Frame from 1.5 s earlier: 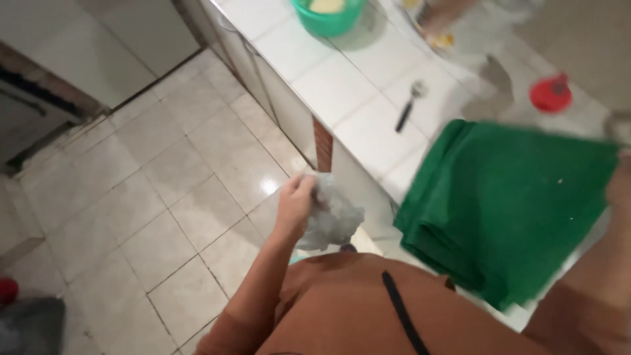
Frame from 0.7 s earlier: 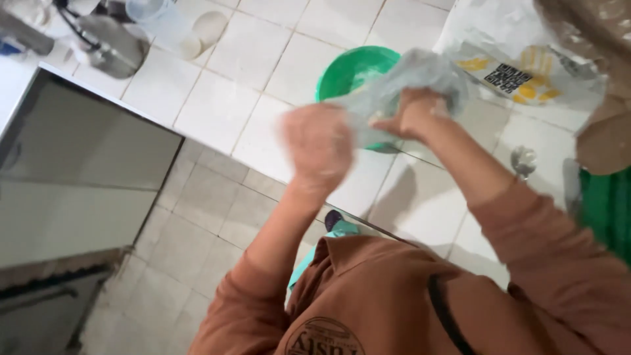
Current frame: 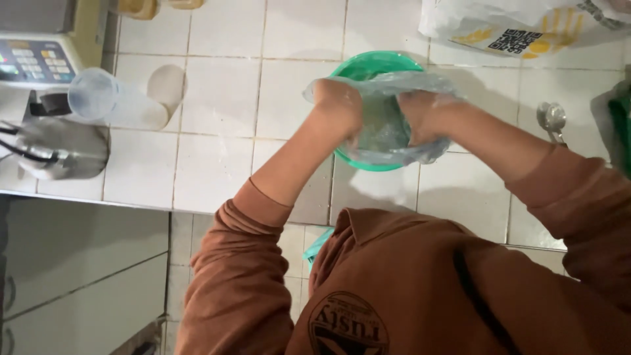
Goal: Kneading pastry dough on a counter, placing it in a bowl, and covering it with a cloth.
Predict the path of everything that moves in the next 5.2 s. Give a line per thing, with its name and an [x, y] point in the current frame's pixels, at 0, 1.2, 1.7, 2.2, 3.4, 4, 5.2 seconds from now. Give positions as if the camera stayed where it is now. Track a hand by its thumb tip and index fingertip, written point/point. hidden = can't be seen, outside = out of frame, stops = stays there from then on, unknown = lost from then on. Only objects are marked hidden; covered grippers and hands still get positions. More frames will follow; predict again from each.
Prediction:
folded green cloth: [621, 123] [621, 123] [621, 123] outside outside [409, 114] [234, 276]
left hand: [352, 152]/[347, 120] [385, 143]/[380, 101] [573, 210]/[579, 196] outside outside [382, 143]/[380, 131] [230, 343]/outside
right hand: [404, 153]/[401, 110] [468, 170]/[471, 140] outside outside unknown

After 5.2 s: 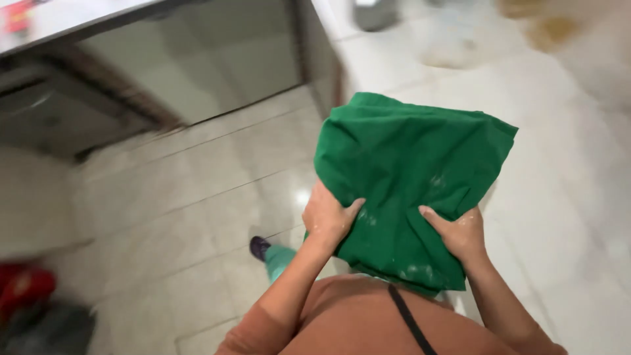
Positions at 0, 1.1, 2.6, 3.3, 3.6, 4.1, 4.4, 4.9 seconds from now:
folded green cloth: [409, 182] outside outside stops
left hand: [364, 203]/[332, 170] outside outside [36, 16]/[38, 9] [110, 69]/[124, 72] [294, 103]/[311, 111] [458, 118]/[473, 125] [596, 155]/[601, 157]
right hand: [425, 209]/[443, 191] outside outside [81, 40]/[80, 41] [147, 89]/[143, 94] [302, 117]/[307, 115] [455, 118]/[465, 113] [618, 156]/[613, 160]

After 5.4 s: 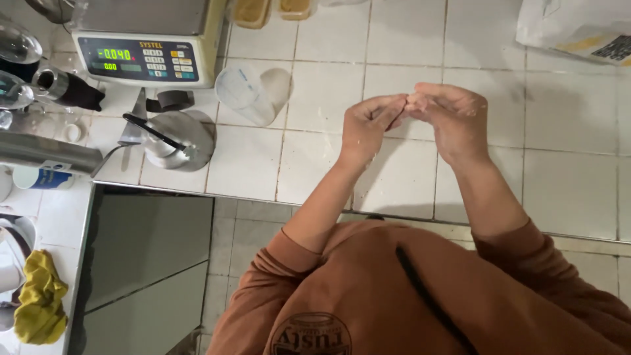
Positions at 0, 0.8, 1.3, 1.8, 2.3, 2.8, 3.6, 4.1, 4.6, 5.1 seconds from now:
left hand: [397, 105]/[404, 100] [348, 109]/[357, 102] [211, 189]/[226, 171] outside outside outside outside outside outside outside
right hand: [420, 102]/[418, 90] [376, 111]/[367, 106] [187, 275]/[175, 254] outside outside outside outside outside outside outside

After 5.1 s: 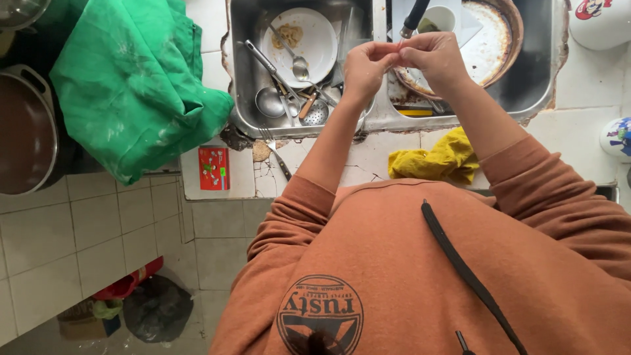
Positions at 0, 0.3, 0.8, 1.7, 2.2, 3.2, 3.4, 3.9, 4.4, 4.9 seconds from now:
left hand: [397, 54]/[396, 47] [396, 52]/[398, 46] [398, 56]/[400, 49] [394, 50]/[397, 42] [392, 55]/[392, 39] [393, 50]/[385, 21] [394, 51]/[386, 21] [398, 56]/[393, 27] [392, 56]/[392, 33] [392, 57]/[398, 53]
right hand: [404, 49]/[400, 47] [403, 53]/[399, 48] [403, 57]/[400, 51] [403, 53]/[399, 51] [397, 57]/[393, 50] [401, 47]/[397, 46] [397, 52]/[392, 53] [397, 54]/[395, 59] [403, 49]/[400, 47] [402, 57]/[398, 55]

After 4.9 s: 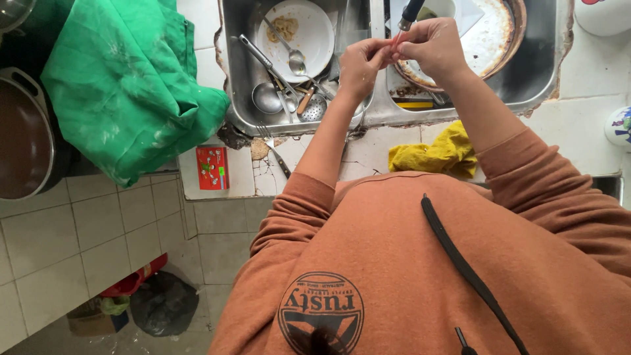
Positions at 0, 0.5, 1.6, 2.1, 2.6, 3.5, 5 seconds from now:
left hand: [389, 48]/[395, 43] [387, 44]/[393, 35] [390, 40]/[394, 33] [389, 39]/[392, 35] [385, 40]/[390, 31] [371, 36]/[383, 38] [390, 47]/[417, 48]
right hand: [398, 48]/[394, 46] [396, 39]/[395, 36] [399, 38]/[398, 41] [395, 41]/[394, 42] [392, 43]/[392, 41] [373, 33]/[368, 31] [393, 55]/[395, 52]

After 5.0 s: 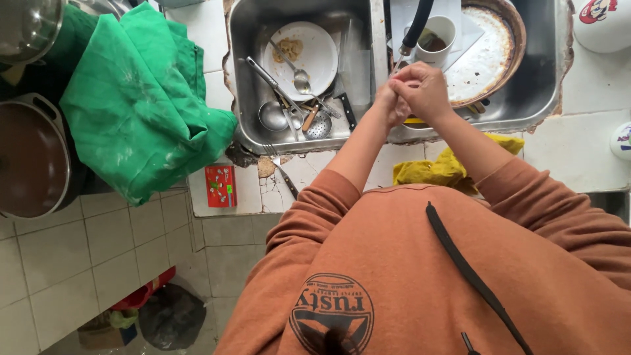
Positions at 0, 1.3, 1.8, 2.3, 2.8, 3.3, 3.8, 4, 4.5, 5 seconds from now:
left hand: [390, 69]/[416, 70] [371, 46]/[396, 38] [362, 43]/[387, 35] [351, 42]/[378, 28] [351, 32]/[377, 28] [384, 34]/[387, 34] [376, 38]/[385, 38] [365, 44]/[394, 47] [331, 60]/[377, 43] [356, 64]/[391, 50]
right hand: [392, 82]/[394, 79] [390, 85]/[390, 79] [386, 77]/[388, 70] [391, 82]/[390, 66] [395, 81]/[391, 81] [392, 82]/[386, 80] [393, 77]/[389, 79] [396, 77]/[393, 78] [377, 86]/[374, 80] [387, 92]/[378, 75]

